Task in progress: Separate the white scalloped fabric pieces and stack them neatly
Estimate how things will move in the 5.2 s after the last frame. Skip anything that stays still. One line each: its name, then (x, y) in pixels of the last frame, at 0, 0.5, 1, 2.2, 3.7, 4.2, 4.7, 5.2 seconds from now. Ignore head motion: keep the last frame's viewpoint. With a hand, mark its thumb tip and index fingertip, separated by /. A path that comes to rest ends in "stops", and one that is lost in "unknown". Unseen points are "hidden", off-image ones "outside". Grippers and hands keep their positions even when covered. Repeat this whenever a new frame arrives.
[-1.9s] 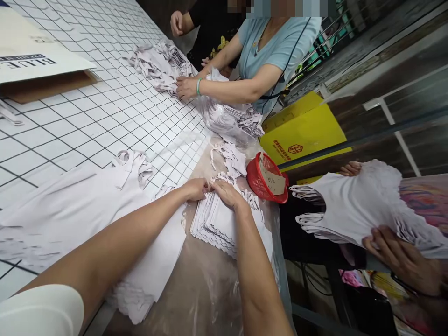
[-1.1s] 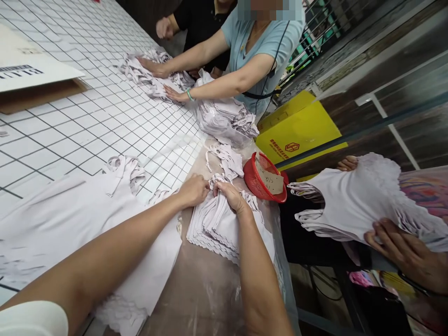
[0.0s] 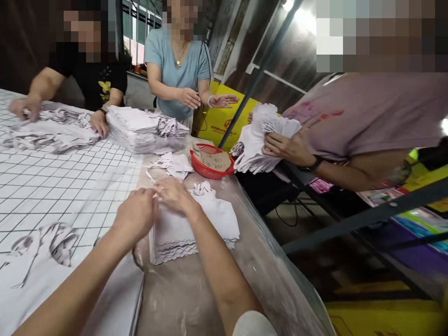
white scalloped fabric piece: (49, 285) (49, 285) (49, 285) (56, 319) outside (204, 144) (206, 175) (198, 217)
left hand: (157, 195)/(156, 196) (195, 213)/(187, 195) (197, 215)/(187, 195) outside unknown
right hand: (156, 188)/(154, 190) (201, 197)/(198, 195) (214, 207)/(215, 199) outside unknown

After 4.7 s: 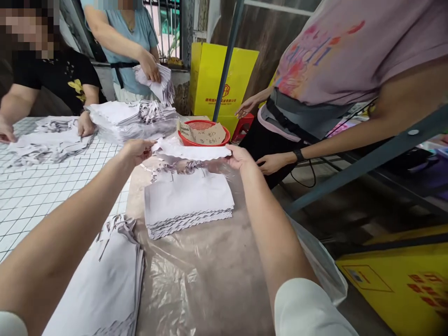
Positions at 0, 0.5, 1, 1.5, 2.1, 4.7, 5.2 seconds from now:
white scalloped fabric piece: (190, 152) (189, 192) (195, 195) (202, 188) stops
left hand: (158, 145)/(154, 142) (156, 210)/(151, 207) (176, 190)/(174, 177) (186, 191)/(181, 177) (186, 191)/(181, 177) (179, 195)/(182, 181) (180, 192)/(181, 177)
right hand: (223, 146)/(224, 146) (222, 188)/(232, 195) (212, 179)/(214, 170) (202, 182)/(205, 172) (202, 181)/(205, 172) (134, 127)/(144, 136) (144, 135)/(151, 146)

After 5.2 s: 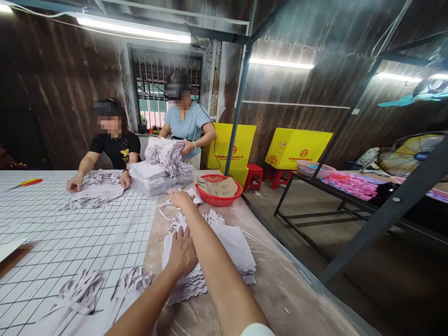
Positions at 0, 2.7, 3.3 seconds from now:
white scalloped fabric piece: (84, 319) (84, 319) outside

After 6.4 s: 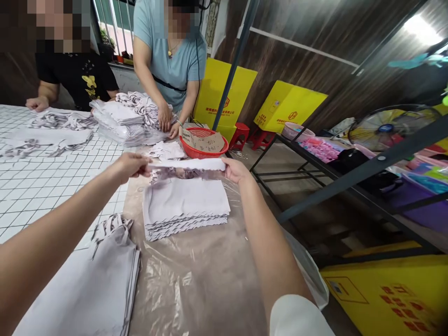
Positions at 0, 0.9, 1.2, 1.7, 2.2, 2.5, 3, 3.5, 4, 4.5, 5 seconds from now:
white scalloped fabric piece: (186, 165) (187, 189) (189, 186) (186, 197) (193, 196) (188, 197) stops
white scalloped fabric piece: (81, 289) (81, 289) (81, 289) (81, 289) (81, 289) (81, 289) (81, 289) (81, 289) (3, 333) outside (20, 335)
left hand: (153, 162)/(151, 162) (158, 181)/(152, 180) (154, 177)/(147, 178) (150, 195)/(146, 197) (182, 189)/(179, 174) (188, 192)/(181, 179) (188, 192)/(181, 179) (69, 217)/(67, 211) outside outside outside
right hand: (220, 159)/(218, 160) (219, 191)/(222, 193) (222, 189)/(226, 192) (221, 199)/(225, 202) (211, 182)/(214, 171) (197, 182)/(194, 176) (195, 183)/(194, 175) (166, 227)/(170, 229) (112, 303)/(127, 308) (113, 304)/(124, 311) (122, 316)/(137, 301)

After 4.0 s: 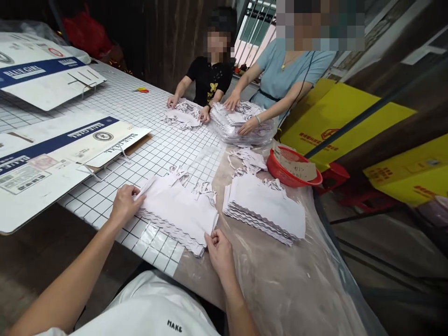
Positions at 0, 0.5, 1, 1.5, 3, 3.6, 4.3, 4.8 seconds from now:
white scalloped fabric piece: (178, 207) (178, 208) (183, 213) (183, 216) (285, 165) (277, 202) (277, 204) (275, 206)
left hand: (144, 195)/(139, 195) (142, 197)/(136, 199) (150, 214)/(138, 209) (152, 217)/(142, 220) (261, 148)/(263, 150) (256, 198)/(239, 196) (267, 206)/(259, 201) (274, 224)/(280, 214)
right hand: (207, 233)/(212, 243) (208, 234)/(210, 243) (211, 245)/(213, 245) (212, 244)/(213, 247) (311, 174)/(309, 173) (302, 223)/(308, 233) (293, 221)/(297, 213) (316, 212)/(314, 208)

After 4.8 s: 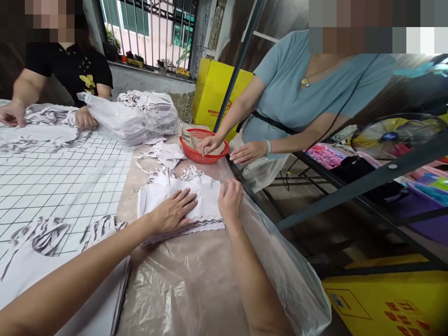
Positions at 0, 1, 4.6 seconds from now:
white scalloped fabric piece: (189, 198) (181, 205) (181, 205)
left hand: (192, 220)/(197, 203) (184, 197)/(185, 185) unknown

